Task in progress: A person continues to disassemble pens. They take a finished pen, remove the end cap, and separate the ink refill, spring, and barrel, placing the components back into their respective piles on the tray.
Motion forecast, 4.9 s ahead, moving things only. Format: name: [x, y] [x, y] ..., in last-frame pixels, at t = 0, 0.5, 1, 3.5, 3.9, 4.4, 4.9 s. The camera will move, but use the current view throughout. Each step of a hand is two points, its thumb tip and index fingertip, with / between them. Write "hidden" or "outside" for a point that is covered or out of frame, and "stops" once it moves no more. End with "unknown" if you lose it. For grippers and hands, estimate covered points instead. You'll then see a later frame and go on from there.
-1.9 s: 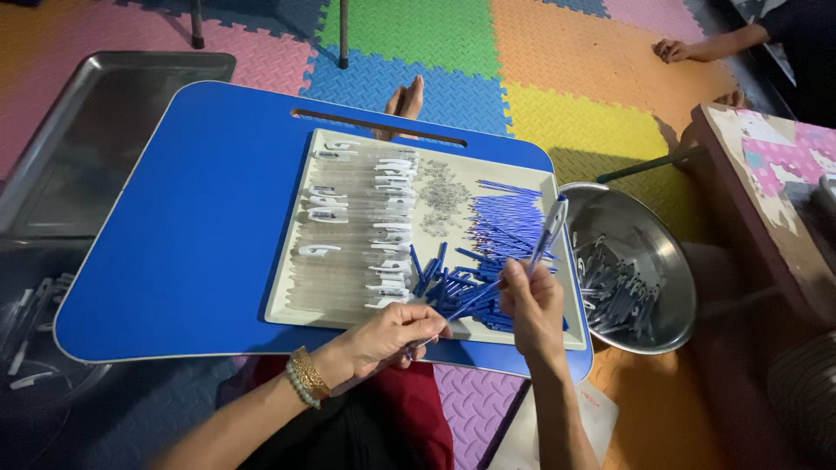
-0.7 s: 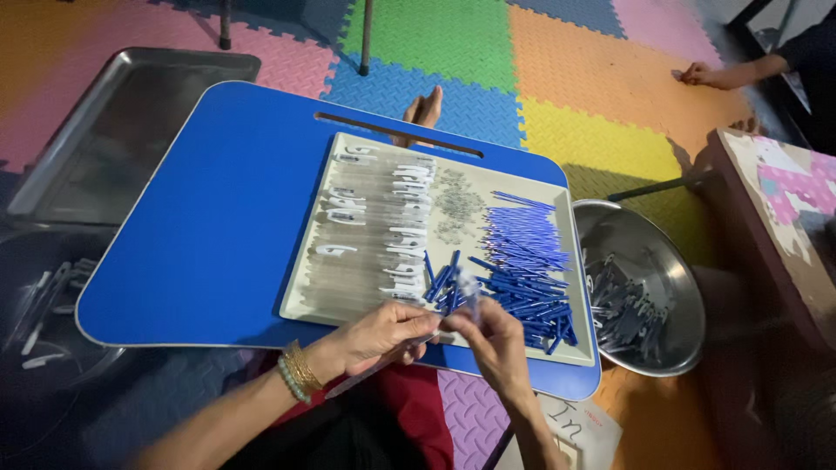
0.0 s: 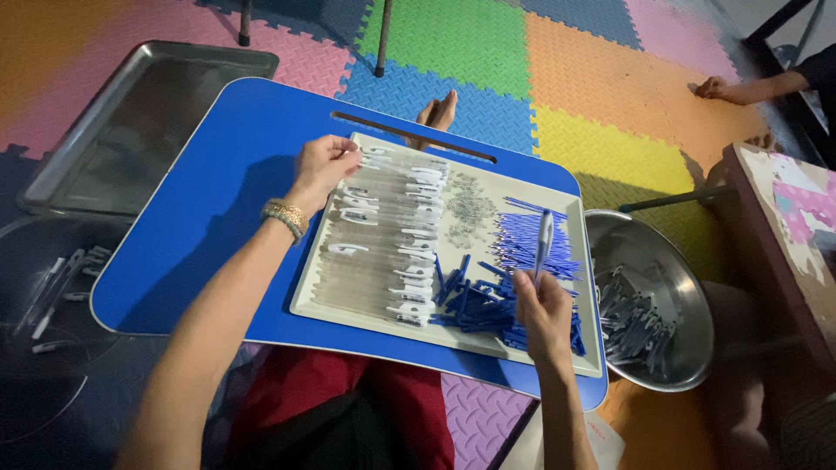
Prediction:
clear pen with white clip and blue cap: [542, 245] [479, 204] [534, 216] hidden hidden [549, 265] [542, 268]
clear pen with white clip: [355, 153] [372, 154] hidden hidden hidden hidden hidden
bunch of clear pens: [59, 287] [59, 287] [59, 287] [289, 229] [294, 235] stops
left hand: [361, 154]/[355, 144] [355, 168]/[367, 154] outside/[9, 233] [281, 217]/[284, 198] [93, 242]/[83, 232] [112, 381]/[120, 385] [97, 342]/[89, 356]
right hand: [517, 272]/[512, 287] [474, 226]/[480, 228] [517, 243]/[520, 246] unknown

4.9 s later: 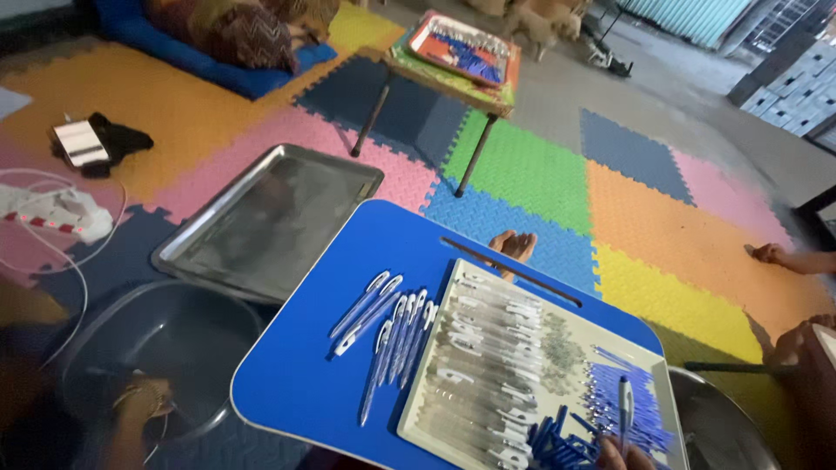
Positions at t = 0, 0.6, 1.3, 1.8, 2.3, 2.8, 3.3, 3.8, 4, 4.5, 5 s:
clear pen with white clip and blue cap: [624, 411] [637, 423] [657, 460] [634, 455] [642, 462] outside outside [655, 441] [622, 423] [700, 418] [623, 421]
clear pen with white clip: hidden [259, 296] [519, 401] [527, 420] [530, 432] [525, 446] [523, 451] [519, 462] outside outside [498, 459]
left hand: [168, 392]/[156, 404] [267, 303]/[279, 291] [525, 415]/[541, 382] [535, 428]/[552, 405] [544, 441]/[557, 417] [538, 447]/[549, 432] [540, 452]/[549, 437] outside/[550, 434] outside/[559, 436] outside/[557, 439] [523, 469]/[549, 409]
right hand: [604, 433]/[600, 436] [610, 451]/[594, 447] [599, 439]/[586, 446] [576, 429]/[574, 423] [579, 433]/[578, 428] [538, 448]/[553, 448] [562, 449]/[571, 456] [600, 433]/[583, 408] [581, 435]/[562, 434] [644, 430]/[625, 436] [602, 444]/[591, 444]

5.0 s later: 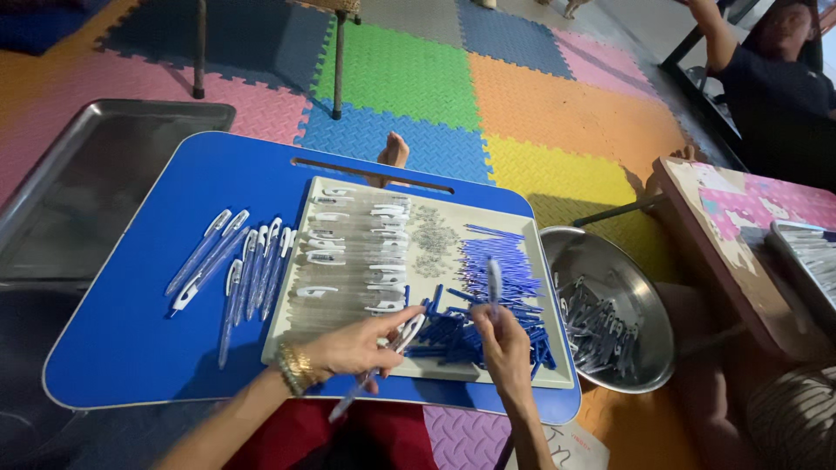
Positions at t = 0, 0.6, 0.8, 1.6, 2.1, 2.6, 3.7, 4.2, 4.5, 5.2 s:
clear pen with white clip and blue cap: [494, 290] [485, 288] [509, 279] [565, 265] [551, 256] [554, 269] hidden hidden hidden [558, 399]
clear pen with white clip: [379, 362] hidden hidden [433, 251] [427, 252] [414, 236] hidden hidden hidden hidden
clear pen with white clip: [218, 245] [218, 245] [218, 245] [218, 245] [218, 245] [218, 245] hidden [229, 236] [221, 246] [305, 280]
left hand: [401, 362]/[424, 301] [439, 328]/[427, 318] [419, 277]/[417, 289] [445, 268]/[451, 249] [430, 265]/[429, 258] [417, 243]/[424, 236] [259, 215]/[256, 198] [236, 244]/[233, 234] [236, 248]/[230, 236] [311, 283]/[326, 258]
right hand: [478, 316]/[472, 319] [455, 312]/[441, 314] [470, 308]/[463, 314] [525, 281]/[515, 281] [525, 273]/[520, 282] [543, 290]/[543, 285] unknown

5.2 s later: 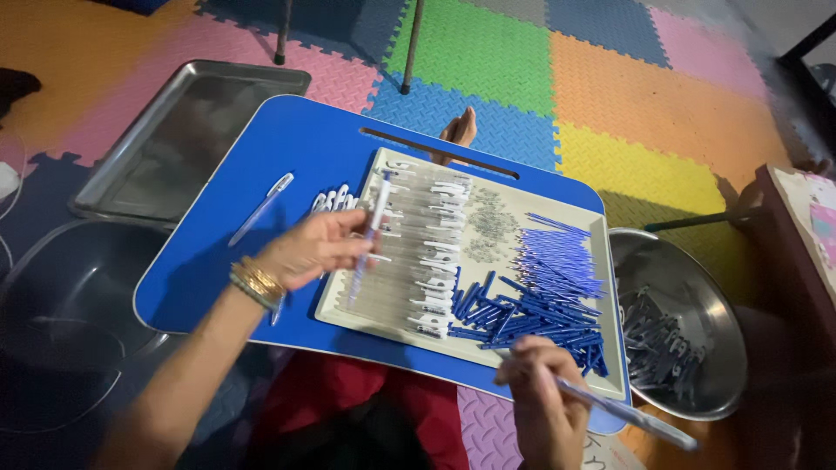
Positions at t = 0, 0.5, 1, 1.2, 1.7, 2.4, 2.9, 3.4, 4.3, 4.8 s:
clear pen with white clip and blue cap: [614, 407] [554, 334] [547, 333] [555, 333] [488, 390] [543, 279] [576, 262] [541, 280] [560, 288] [556, 285]
clear pen with white clip: [368, 243] [438, 297] [448, 307] [446, 310] [445, 316] [445, 359] [426, 365] [449, 310] [416, 271] [459, 291]
left hand: [369, 249]/[386, 227] [438, 301]/[455, 289] [449, 315]/[470, 297] [453, 317]/[470, 297] [459, 318]/[465, 298] [458, 365]/[489, 316] [436, 370]/[470, 313] [448, 320]/[470, 309] [408, 278]/[427, 270] [473, 310]/[474, 302]
right hand: [530, 366]/[520, 380] [490, 306]/[489, 301] [486, 306]/[486, 301] [487, 305]/[487, 302] [461, 315]/[461, 314] [503, 301]/[485, 307] [543, 293]/[529, 297] [523, 307]/[501, 305] [529, 315]/[520, 321] [529, 316]/[521, 322]

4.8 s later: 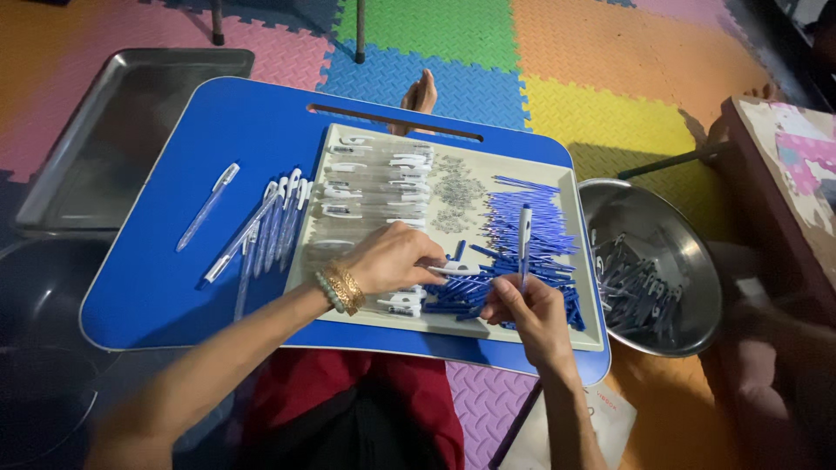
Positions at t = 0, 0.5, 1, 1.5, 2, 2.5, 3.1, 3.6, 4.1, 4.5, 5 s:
clear pen with white clip and blue cap: [524, 245] [582, 210] [633, 240] [606, 275] [617, 283] [634, 287] [455, 287] [526, 306] [512, 301] [513, 301] [463, 372]
clear pen with white clip: [421, 266] [458, 208] [419, 174] [369, 199] [336, 163] hidden hidden hidden hidden hidden hidden
clear pen with white clip: [208, 206] [208, 206] [208, 206] [208, 206] [208, 206] [209, 191] [387, 263] [402, 291] [407, 294] [409, 299] [408, 302]
left hand: [442, 282]/[442, 274] [459, 213]/[459, 218] [429, 189]/[439, 179] [377, 209]/[383, 201] [313, 173]/[337, 164] [216, 192]/[217, 193] [393, 270]/[412, 242] [409, 289]/[431, 259] [414, 294]/[430, 278] [418, 300]/[435, 277] [426, 295]/[433, 277]
right hand: [499, 281]/[493, 287] [569, 235]/[569, 237] [607, 263]/[599, 256] [581, 302]/[565, 298] [584, 307]/[566, 308] [618, 310]/[566, 328] [427, 299]/[403, 287] [477, 284]/[463, 288] [451, 289]/[452, 283] [443, 287]/[447, 282] [422, 300]/[421, 303]

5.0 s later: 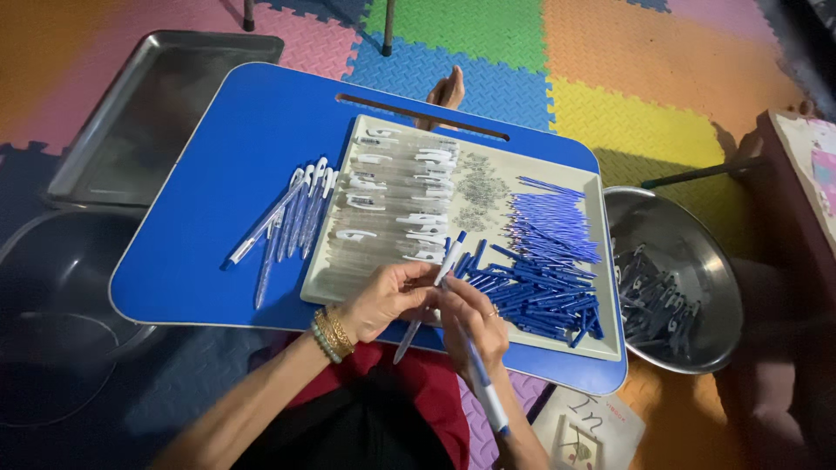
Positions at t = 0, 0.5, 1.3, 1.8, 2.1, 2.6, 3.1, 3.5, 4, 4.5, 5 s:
clear pen with white clip and blue cap: [478, 372] [524, 260] [531, 230] [513, 240] [503, 237] [578, 226] [620, 237] [639, 237] [640, 233] [681, 275] [671, 273]
clear pen with white clip: [428, 299] [424, 334] [407, 349] [413, 344] [412, 342] [401, 327] [405, 281] [465, 256] [465, 202] [403, 90] [375, 130]
blue ink refill: hidden hidden hidden hidden [470, 286] [497, 283] hidden hidden hidden hidden hidden
left hand: [445, 293]/[453, 276] [441, 334]/[465, 292] [419, 347]/[452, 292] [430, 340]/[462, 288] [429, 337]/[463, 289] [419, 335]/[450, 296] [437, 303]/[441, 275] [485, 272]/[481, 269] [467, 203]/[466, 209] [418, 107]/[413, 77] [391, 135]/[375, 119]
right hand: [441, 298]/[440, 301] [478, 275]/[467, 275] [515, 264]/[511, 267] [485, 272]/[471, 282] [483, 275]/[477, 286] [544, 253]/[530, 273] [581, 254]/[562, 270] [597, 251]/[580, 266] [615, 243]/[602, 254] [649, 289]/[633, 294] [633, 290]/[622, 298]

